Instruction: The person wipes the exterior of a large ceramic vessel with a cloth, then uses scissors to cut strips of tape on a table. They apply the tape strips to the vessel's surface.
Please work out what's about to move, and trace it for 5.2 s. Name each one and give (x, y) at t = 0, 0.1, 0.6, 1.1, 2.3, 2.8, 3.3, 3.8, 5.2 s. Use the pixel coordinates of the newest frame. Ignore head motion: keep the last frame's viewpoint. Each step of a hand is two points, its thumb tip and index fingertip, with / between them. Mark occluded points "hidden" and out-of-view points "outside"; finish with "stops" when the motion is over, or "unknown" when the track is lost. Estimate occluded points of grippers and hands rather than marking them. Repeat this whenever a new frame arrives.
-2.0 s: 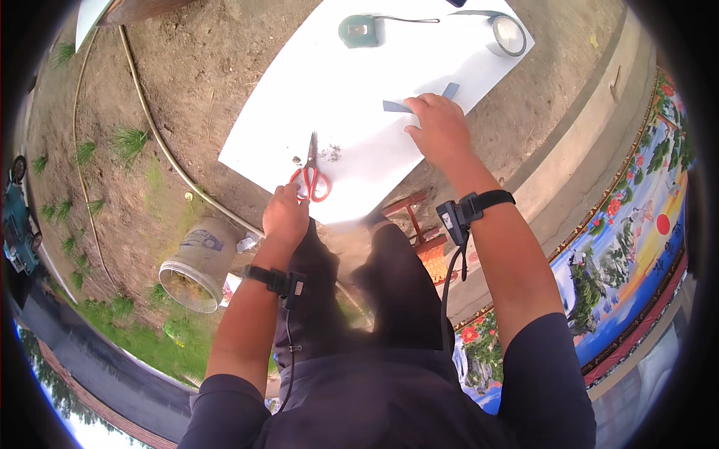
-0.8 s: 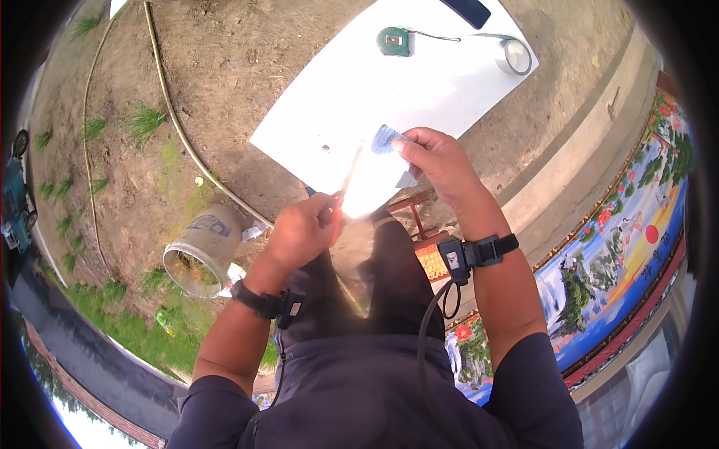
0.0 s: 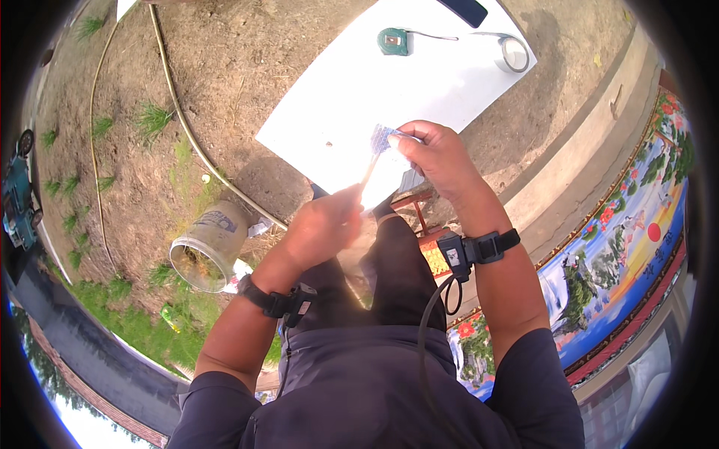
red-handled scissors: (366, 180) (369, 178) (370, 174) (369, 175) (371, 177) (371, 179) (324, 145) (319, 133) (314, 142)
long gray tape strip: (393, 146) (395, 146) (399, 147) (399, 149) (403, 154) (403, 154) (419, 94) (424, 118) (424, 118)
left hand: (357, 217)/(360, 185) (358, 217)/(361, 184) (360, 214)/(362, 182) (362, 214)/(363, 184) (367, 212)/(363, 191) (362, 207)/(363, 187) (323, 168)/(311, 156) (319, 155)/(308, 148) (250, 297)/(257, 290)
right hand: (392, 139)/(389, 143) (393, 140)/(390, 144) (396, 142)/(392, 145) (395, 142)/(392, 147) (395, 147)/(393, 150) (395, 151)/(392, 151) (421, 101)/(420, 92) (363, 123)/(367, 118) (268, 296)/(271, 286)

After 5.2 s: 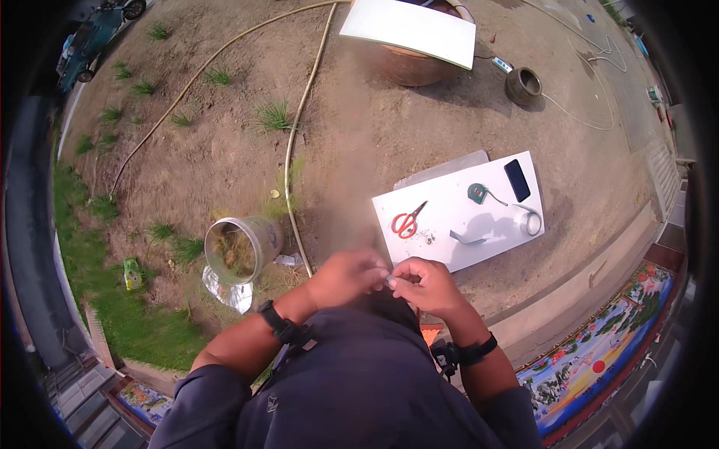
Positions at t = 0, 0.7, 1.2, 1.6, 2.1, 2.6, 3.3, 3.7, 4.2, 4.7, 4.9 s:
short piece of tape: (390, 280) (323, 227) (221, 125) (184, 83) (168, 75) (164, 89) (171, 97) (172, 91) (165, 89) (172, 93) (173, 95)
left hand: (385, 276)/(384, 277) (299, 226)/(304, 231) (209, 141)/(212, 137) (182, 101)/(186, 99) (170, 95)/(175, 93) (166, 103)/(171, 103) stops
right hand: (393, 282)/(394, 278) (342, 230)/(335, 225) (225, 127)/(229, 117) (188, 87)/(183, 82) (173, 86)/(166, 74) (171, 94)/(162, 86) (170, 100)/(165, 92) (175, 96)/(166, 88) (171, 95)/(160, 89) (178, 98)/(171, 88) (177, 99)/(172, 89)

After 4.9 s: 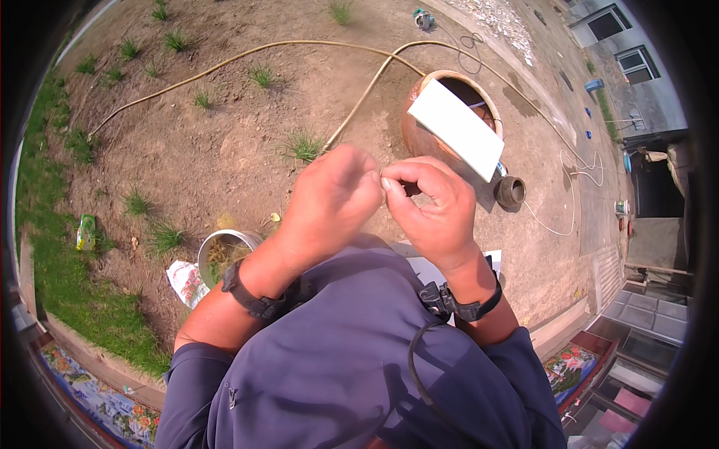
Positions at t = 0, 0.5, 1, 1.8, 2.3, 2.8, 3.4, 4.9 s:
short piece of tape: (380, 173) (378, 178) (380, 182) (384, 180) (385, 176) (405, 197) (388, 190) outside
left hand: (370, 173)/(367, 178) (372, 180)/(363, 181) (374, 185)/(365, 186) (365, 182)/(363, 182) (356, 177)/(354, 181) (285, 171)/(284, 173) (264, 190)/(272, 187) outside
right hand: (389, 185)/(391, 174) (384, 188)/(386, 180) (384, 191)/(386, 184) (392, 190)/(383, 181) (397, 183)/(388, 181) (414, 203)/(408, 202) (398, 195)/(392, 196) outside

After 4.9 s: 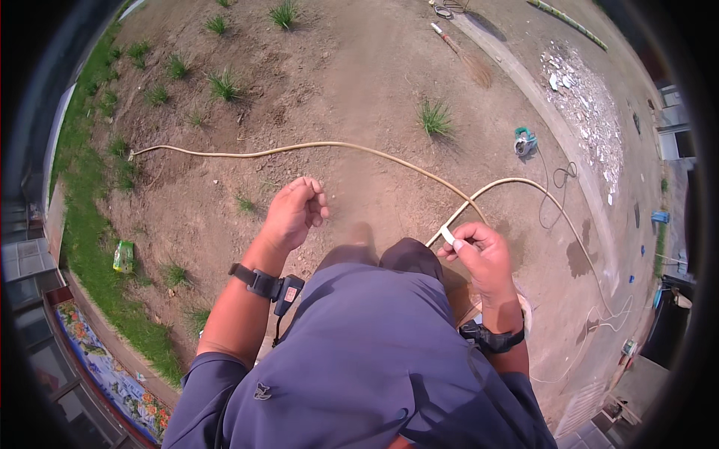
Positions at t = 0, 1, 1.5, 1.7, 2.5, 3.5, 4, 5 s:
short piece of tape: (448, 236) outside outside outside outside hidden hidden outside
left hand: (313, 190)/(317, 190) (313, 27)/(309, 32) outside outside outside outside outside outside
right hand: (454, 242)/(450, 239) outside outside outside outside outside outside outside

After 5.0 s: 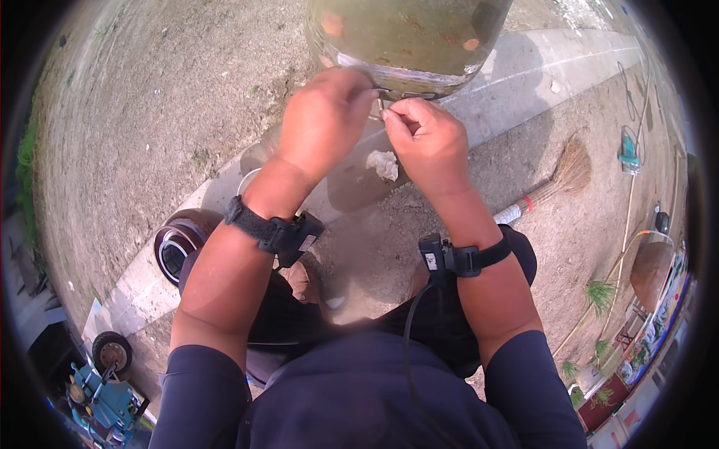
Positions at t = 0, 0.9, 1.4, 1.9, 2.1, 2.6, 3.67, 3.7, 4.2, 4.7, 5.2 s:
left hand: (370, 94)/(361, 87) (368, 90)/(356, 89) (368, 89)/(355, 89) (363, 93)/(354, 89) (363, 98)/(353, 94) (364, 103)/(359, 98) (360, 90)/(351, 96) stops
right hand: (389, 116)/(395, 113) (388, 102)/(399, 109) (387, 95)/(398, 106) (385, 95)/(400, 108) (385, 100)/(398, 108) (385, 109)/(388, 103) (386, 102)/(390, 99) (386, 102)/(391, 99) stops

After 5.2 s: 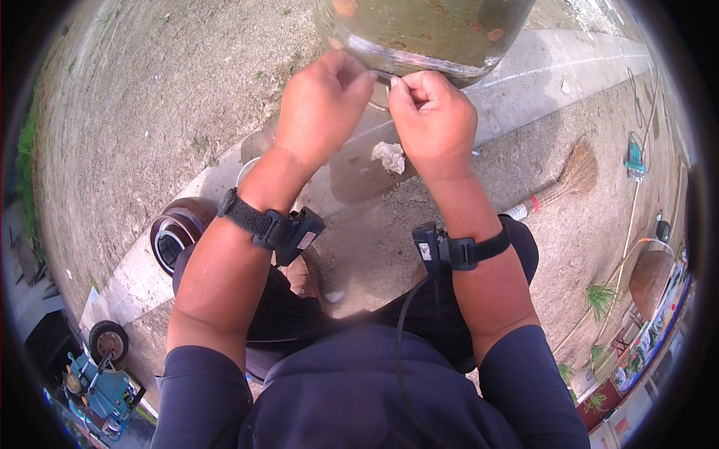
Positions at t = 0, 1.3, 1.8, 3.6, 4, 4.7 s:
short piece of tape: (383, 75) (385, 79) (383, 77) (430, 83) stops
left hand: (368, 75)/(354, 82) (370, 76)/(358, 78) (368, 70)/(355, 78) (389, 78)/(338, 66) (394, 77)/(336, 62) (389, 79)/(334, 60)
right hand: (395, 86)/(404, 94) (398, 81)/(408, 90) (398, 81)/(408, 90) (476, 69)/(485, 68) (483, 61)/(503, 48) (488, 63)/(502, 41)

